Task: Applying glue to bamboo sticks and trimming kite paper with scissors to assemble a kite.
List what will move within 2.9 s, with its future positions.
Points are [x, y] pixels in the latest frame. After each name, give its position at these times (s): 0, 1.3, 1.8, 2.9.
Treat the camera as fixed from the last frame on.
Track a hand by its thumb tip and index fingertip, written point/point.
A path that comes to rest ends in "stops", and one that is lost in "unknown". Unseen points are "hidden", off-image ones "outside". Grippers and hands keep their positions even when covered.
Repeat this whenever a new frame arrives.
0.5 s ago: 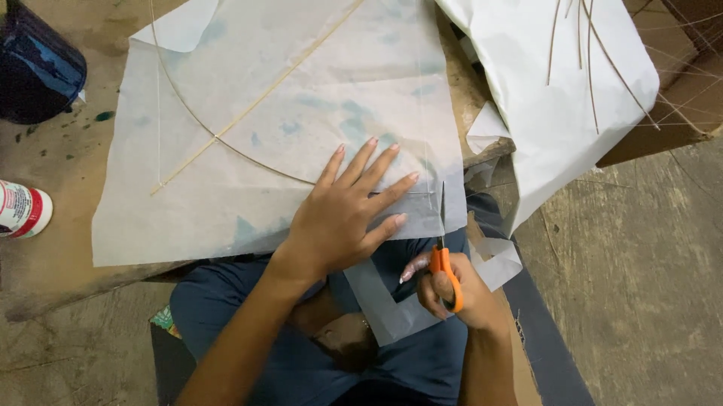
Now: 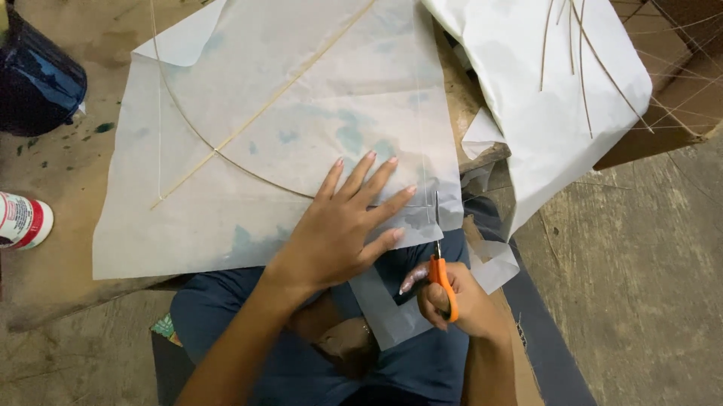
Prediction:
left hand: [402, 235]/[413, 190] [400, 216]/[409, 175] [399, 221]/[409, 179] [400, 222]/[410, 182]
right hand: [430, 285]/[404, 292] [437, 291]/[408, 296] [451, 288]/[405, 291] [449, 284]/[404, 288]

